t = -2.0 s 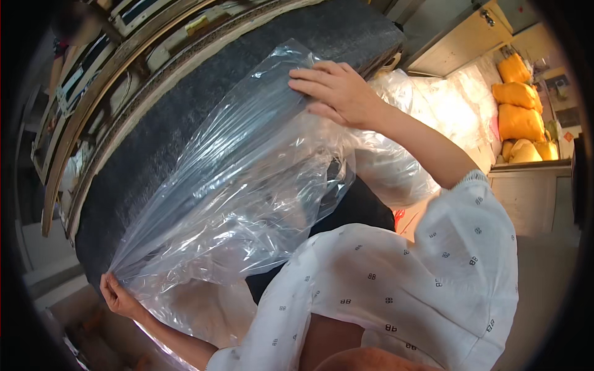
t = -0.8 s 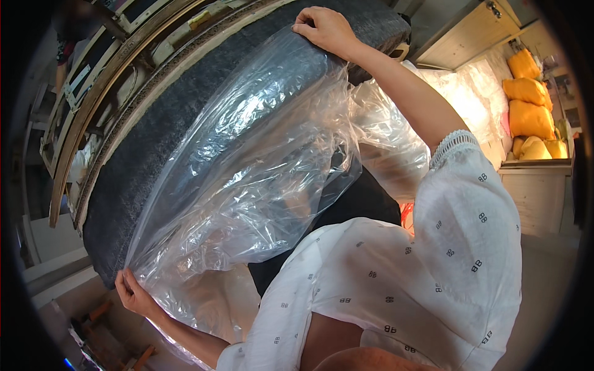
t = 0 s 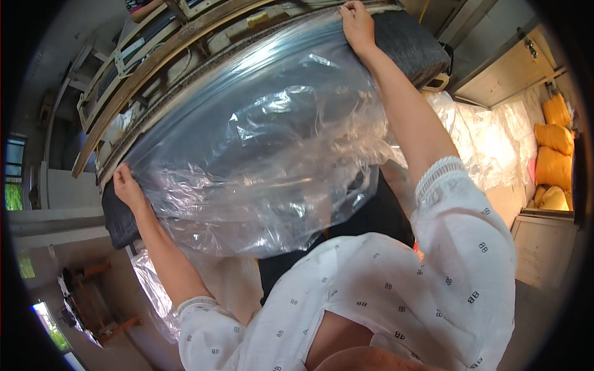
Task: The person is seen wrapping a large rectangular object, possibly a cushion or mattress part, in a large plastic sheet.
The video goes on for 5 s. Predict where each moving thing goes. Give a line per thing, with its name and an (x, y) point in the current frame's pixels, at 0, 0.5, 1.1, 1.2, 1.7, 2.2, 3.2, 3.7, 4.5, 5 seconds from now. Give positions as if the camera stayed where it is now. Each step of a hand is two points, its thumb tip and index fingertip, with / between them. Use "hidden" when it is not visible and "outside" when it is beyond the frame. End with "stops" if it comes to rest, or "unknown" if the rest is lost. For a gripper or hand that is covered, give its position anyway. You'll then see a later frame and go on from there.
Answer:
large clear plastic sheet: (260, 148) (263, 138) (262, 133) (260, 133) (278, 141) (281, 167) (232, 202) (329, 155) (301, 119) (328, 106)
left hand: (122, 165)/(125, 163) (123, 136)/(124, 144) (124, 143)/(124, 151) (118, 148)/(119, 153) (210, 168)/(199, 150) (268, 214)/(271, 204) (37, 257)/(38, 225) (100, 212)/(99, 214) (100, 177)/(95, 174) (187, 118)/(178, 106)
right hand: (348, 10)/(348, 8) (339, 6)/(346, 3) outside/(352, 5) (340, 12)/(348, 20) (358, 43)/(357, 37) (376, 53)/(368, 51) (351, 156)/(348, 149) (487, 68)/(486, 62) (394, 25)/(399, 14) (453, 49)/(442, 53)

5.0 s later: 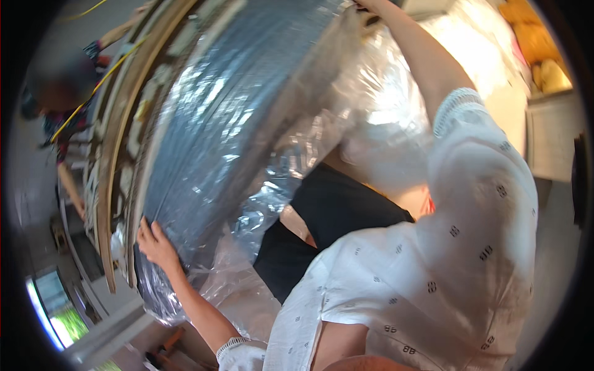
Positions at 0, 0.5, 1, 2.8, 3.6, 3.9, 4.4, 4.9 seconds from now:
large clear plastic sheet: (241, 148) (238, 144) (232, 143) (209, 276) (200, 276) (194, 282) (201, 291) (204, 288)
bulging bag stuffed with clear plastic: (390, 107) (395, 117) (401, 115) (379, 131) stops
left hand: (153, 225)/(142, 218) (146, 235)/(137, 229) (145, 232)/(136, 227) (202, 324)/(195, 321) (137, 277)/(138, 268) (129, 285)/(129, 280) (144, 302)/(144, 303) (153, 314)/(153, 315)
right hand: outside (380, 92)/(387, 93) (429, 92)/(420, 97) (208, 252)/(181, 245) (208, 255)/(180, 243) (207, 254)/(177, 241) (196, 253)/(196, 248) (191, 233)/(198, 223)

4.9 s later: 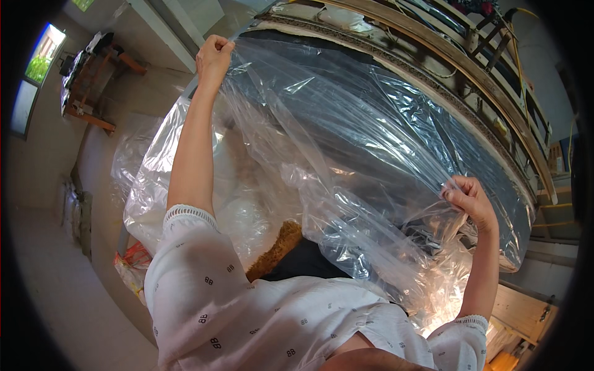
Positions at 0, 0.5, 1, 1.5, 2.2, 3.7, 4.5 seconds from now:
large clear plastic sheet: (343, 172) (351, 174) (422, 217) (432, 206) (410, 210) (384, 166) (438, 219)
left hand: (231, 45)/(226, 43) (233, 37)/(234, 36) (222, 32)/(217, 30) (174, 54)/(170, 54) (105, 85)/(106, 83) (256, 16)/(257, 21) (224, 21)/(213, 14)
right hand: (449, 197)/(445, 197) (433, 265)/(426, 261) (496, 299)/(497, 294) (523, 228)/(529, 224) (503, 208)/(508, 195) (538, 205)/(538, 210) (513, 242)/(522, 238)

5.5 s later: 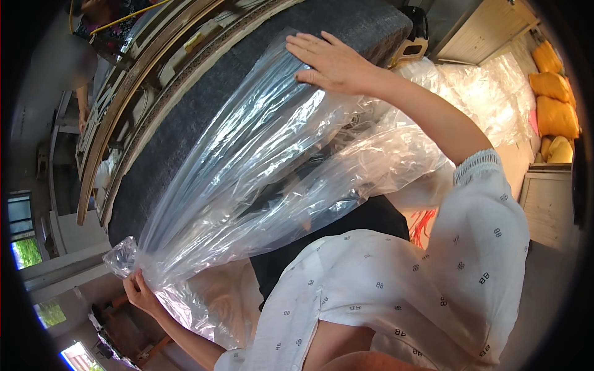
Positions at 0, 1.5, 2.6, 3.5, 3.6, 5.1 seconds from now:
large clear plastic sheet: (269, 167) (234, 149) (244, 168) (194, 211) (194, 213) (229, 220)
left hand: (137, 273)/(138, 277) (111, 188)/(114, 197) (159, 151)/(153, 149) (150, 267)/(144, 265) (153, 265)/(149, 262) (193, 243)/(175, 238)
right hand: (302, 75)/(292, 44) outside outside (259, 75)/(232, 67) (245, 94)/(215, 93) (237, 239)/(235, 236)

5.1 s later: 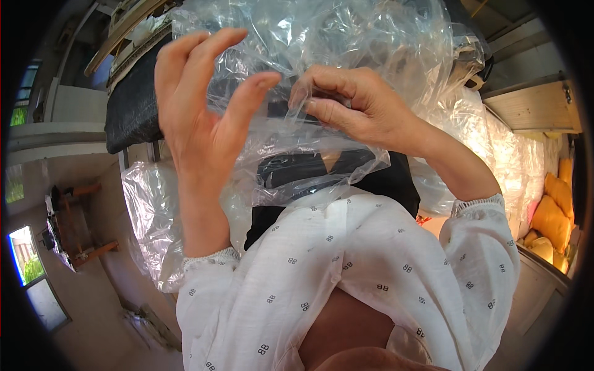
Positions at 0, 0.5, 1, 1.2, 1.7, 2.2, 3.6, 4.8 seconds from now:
large clear plastic sheet: (316, 83) (300, 89) (276, 95) (217, 97) (332, 109) (380, 67) (283, 110) (239, 95)
left hand: (269, 78)/(252, 62) (276, 93)/(269, 80) (161, 144)/(150, 147) (52, 292)/(54, 275) (105, 82)/(105, 80) (114, 110)/(111, 114) (115, 82)/(120, 83) (109, 90)/(110, 92)
right hand: (311, 107)/(308, 104) (289, 97)/(292, 104) (234, 81)/(233, 59) (272, 144)/(276, 126) (492, 207)/(496, 200) unknown

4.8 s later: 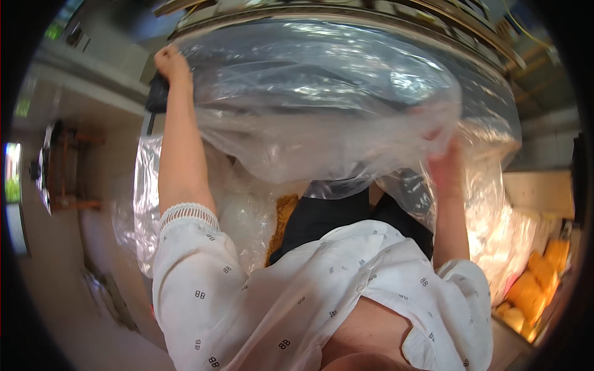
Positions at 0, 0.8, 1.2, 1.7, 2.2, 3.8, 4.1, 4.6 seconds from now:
large clear plastic sheet: (325, 116) (386, 123) (464, 179) (397, 145) (397, 130) (371, 117) (350, 110) (345, 109)
left hand: (171, 46)/(169, 48) (163, 54)/(161, 56) (187, 43)/(187, 46) (151, 81)/(146, 84) (145, 83)/(140, 87) (150, 69)/(147, 70) (188, 31)/(188, 33) (180, 35)/(174, 39)
right hand: (448, 128)/(437, 107) (498, 185)/(493, 185) unknown

